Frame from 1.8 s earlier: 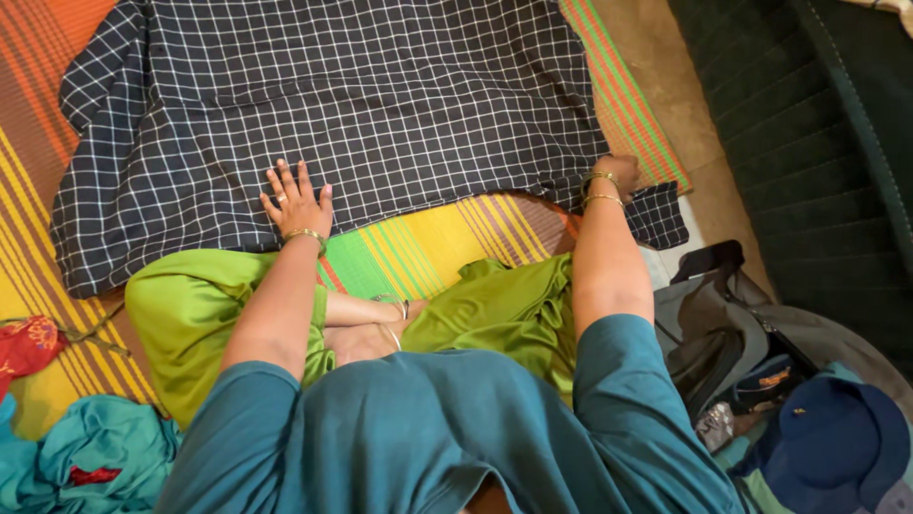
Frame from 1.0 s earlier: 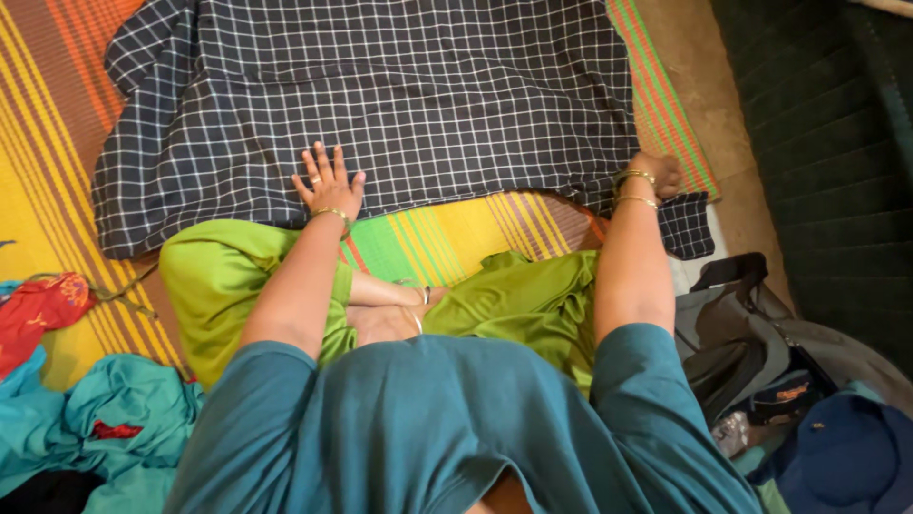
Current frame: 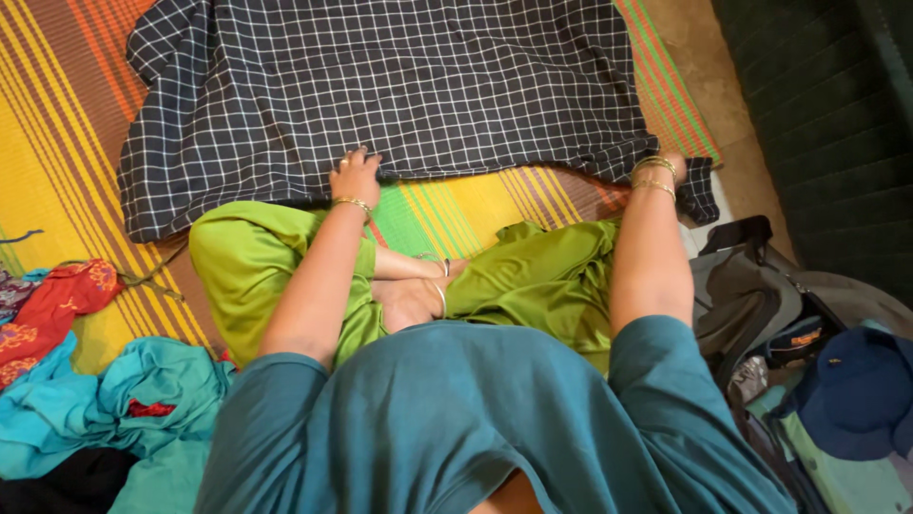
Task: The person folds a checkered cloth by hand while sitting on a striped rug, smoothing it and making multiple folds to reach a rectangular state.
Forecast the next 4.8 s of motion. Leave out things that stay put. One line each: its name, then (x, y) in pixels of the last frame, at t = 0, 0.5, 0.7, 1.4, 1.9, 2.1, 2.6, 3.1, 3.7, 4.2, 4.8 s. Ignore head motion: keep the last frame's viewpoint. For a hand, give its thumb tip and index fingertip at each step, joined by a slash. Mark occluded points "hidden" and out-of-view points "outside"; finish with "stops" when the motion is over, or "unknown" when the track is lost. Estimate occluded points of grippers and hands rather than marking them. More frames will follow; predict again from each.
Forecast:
black and white checkered cloth: (392, 79) (398, 77) (395, 81) (405, 86) (398, 70) (389, 65) (376, 46) (375, 39) (405, 29) (401, 40) (401, 50)
left hand: (372, 179)/(376, 157) (218, 187)/(218, 176) (160, 214)/(164, 198) (78, 217)/(77, 208) (27, 172)/(25, 163) outside (187, 98)/(112, 75) (154, 103)/(135, 133) (138, 125)/(141, 145) (118, 134)/(117, 166) (63, 146)/(85, 157)
right hand: (661, 142)/(674, 155) (687, 159)/(688, 172) (659, 156)/(647, 165) (753, 191)/(734, 191) (762, 96)/(759, 102) (714, 39)/(717, 38) (655, 102)/(657, 102) (632, 95)/(634, 89) (711, 97)/(713, 91) (611, 83)/(647, 60) (539, 117)/(543, 86)

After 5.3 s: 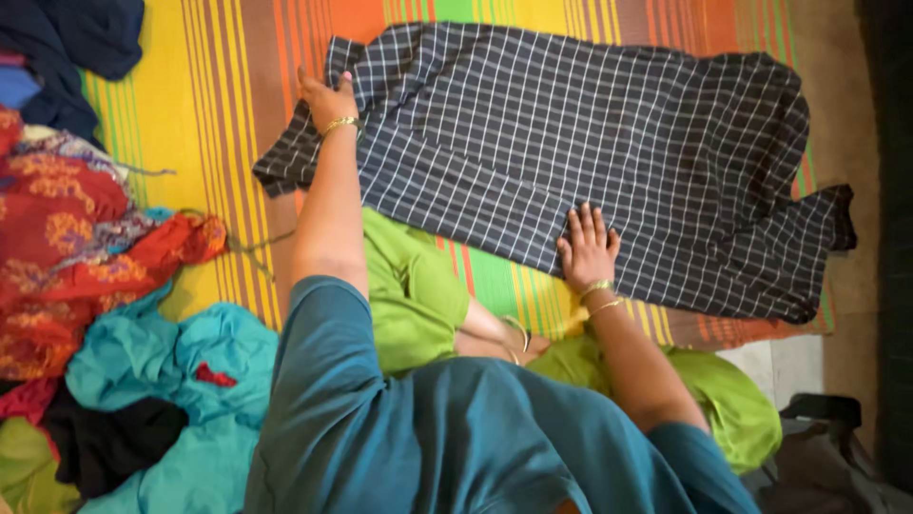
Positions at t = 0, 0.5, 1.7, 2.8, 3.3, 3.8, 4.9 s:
black and white checkered cloth: (571, 160) (557, 160) (546, 157) (540, 164) (542, 149) (536, 141) (545, 122)
left hand: (343, 73)/(297, 66) (319, 5)/outside (297, 136)/(281, 134) (285, 151)/(271, 154) (291, 112)/(277, 111) (284, 101)/(273, 100) (374, 143)/(356, 109)
right hand: (567, 239)/(578, 210) (560, 247)/(572, 217) (560, 241)/(570, 212) (566, 225)/(578, 203) (603, 197)/(604, 198) (587, 190)/(590, 193) (474, 195)/(481, 162)

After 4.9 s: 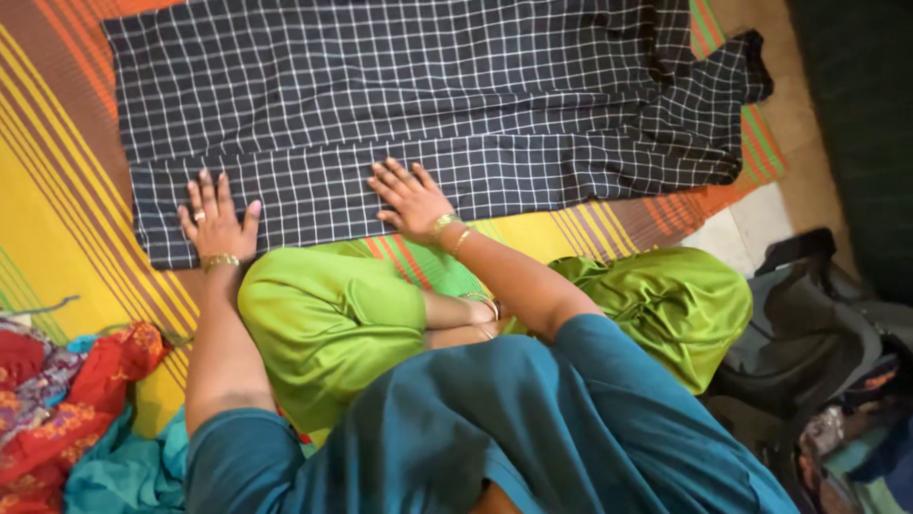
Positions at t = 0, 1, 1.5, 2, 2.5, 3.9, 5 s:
black and white checkered cloth: (421, 103) (427, 114) (429, 112) (434, 117) (435, 126) (440, 131) (432, 132)
left hand: (258, 203)/(224, 176) (711, 364)/(777, 366) outside (523, 192)/(507, 156) (525, 200)/(512, 164) (492, 192)/(471, 173) (497, 196)/(480, 171)
right hand: (381, 213)/(374, 175) (771, 102)/(776, 101) (777, 71)/(799, 63) (747, 78)/(751, 100) (643, 147)/(644, 134) (716, 156)/(762, 130) (644, 117)/(652, 119)

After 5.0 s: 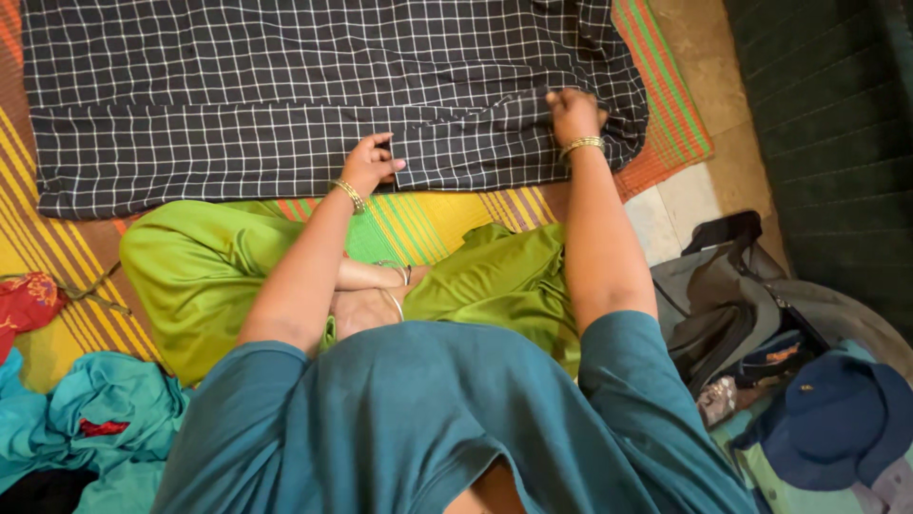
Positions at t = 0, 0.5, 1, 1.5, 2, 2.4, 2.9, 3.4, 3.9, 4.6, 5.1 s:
black and white checkered cloth: (335, 86) (333, 81) (311, 72) (298, 58) (299, 53) (304, 48) (310, 46) (303, 49) (302, 54) (325, 53) (310, 72)
left hand: (402, 162)/(389, 136) (397, 161)/(382, 144) (372, 147)/(347, 120) (409, 145)/(398, 104) (412, 145)/(401, 106) (415, 144)/(406, 104) (350, 119)/(318, 85) (204, 85)/(151, 74) (122, 81)/(64, 68) (63, 73)/outside (314, 117)/(266, 77)
right hand: (547, 99)/(556, 103) (554, 74)/(564, 95) (479, 78)/(497, 57) (463, 100)/(486, 68) (548, 86)/(577, 67) (481, 78)/(510, 60) (452, 115)/(479, 93) (531, 111)/(565, 116) (536, 106)/(569, 114) (550, 107)/(584, 114) (473, 132)/(505, 121)

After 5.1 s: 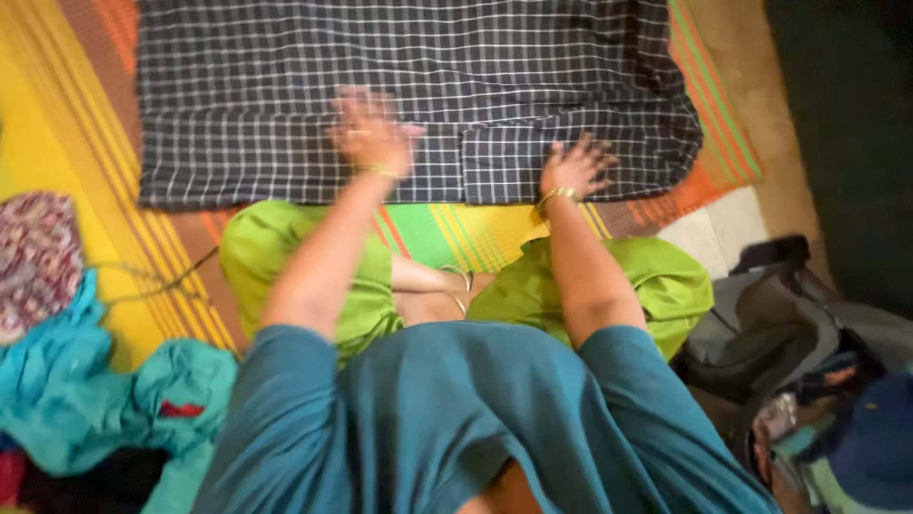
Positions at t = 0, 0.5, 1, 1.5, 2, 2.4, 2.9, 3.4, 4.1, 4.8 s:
black and white checkered cloth: (414, 89) (428, 105) (436, 114) (425, 108) (435, 107) (448, 101) (432, 103) (430, 107) (424, 91) (424, 114)
left hand: (418, 128)/(378, 93) (480, 200)/(462, 157) (339, 195)/(288, 183) (318, 165)/(273, 167) (252, 191)/(203, 185) (253, 176)/(199, 179) (499, 154)/(487, 123) (512, 168)/(510, 137) (510, 157)/(507, 127) (499, 149)/(490, 116)
right hand: (558, 143)/(590, 132) (496, 183)/(508, 146) (499, 188)/(529, 151) (501, 189)/(531, 153) (510, 172)/(535, 142) (504, 178)/(521, 145) (501, 176)/(513, 148) (595, 27)/(608, 13) (653, 0)/outside (565, 140)/(592, 101)

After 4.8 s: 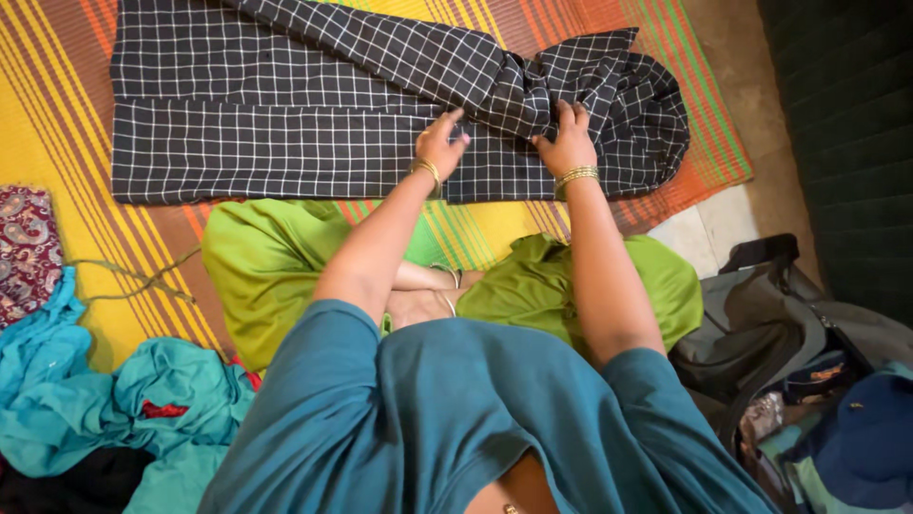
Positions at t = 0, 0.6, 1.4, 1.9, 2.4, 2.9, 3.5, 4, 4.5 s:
black and white checkered cloth: (392, 111) (403, 126) (406, 128) (407, 132) (402, 144) (408, 128) (410, 128) (408, 130) (403, 128)
left hand: (470, 148)/(461, 116) (374, 55)/(371, 47) (144, 130)/(135, 142) (105, 121)/(117, 161) (61, 87)/(88, 107) (79, 108)/(97, 133) (123, 111)/(139, 156) (104, 124)/(123, 151) (76, 137)/(95, 163)
right hand: (535, 141)/(562, 101) (559, 144)/(565, 127) (592, 129)/(592, 118) (612, 119)/(631, 105) (692, 69)/(699, 63) (662, 115)/(677, 123) (637, 111)/(665, 119) (675, 125)/(700, 127) (609, 96)/(647, 80)

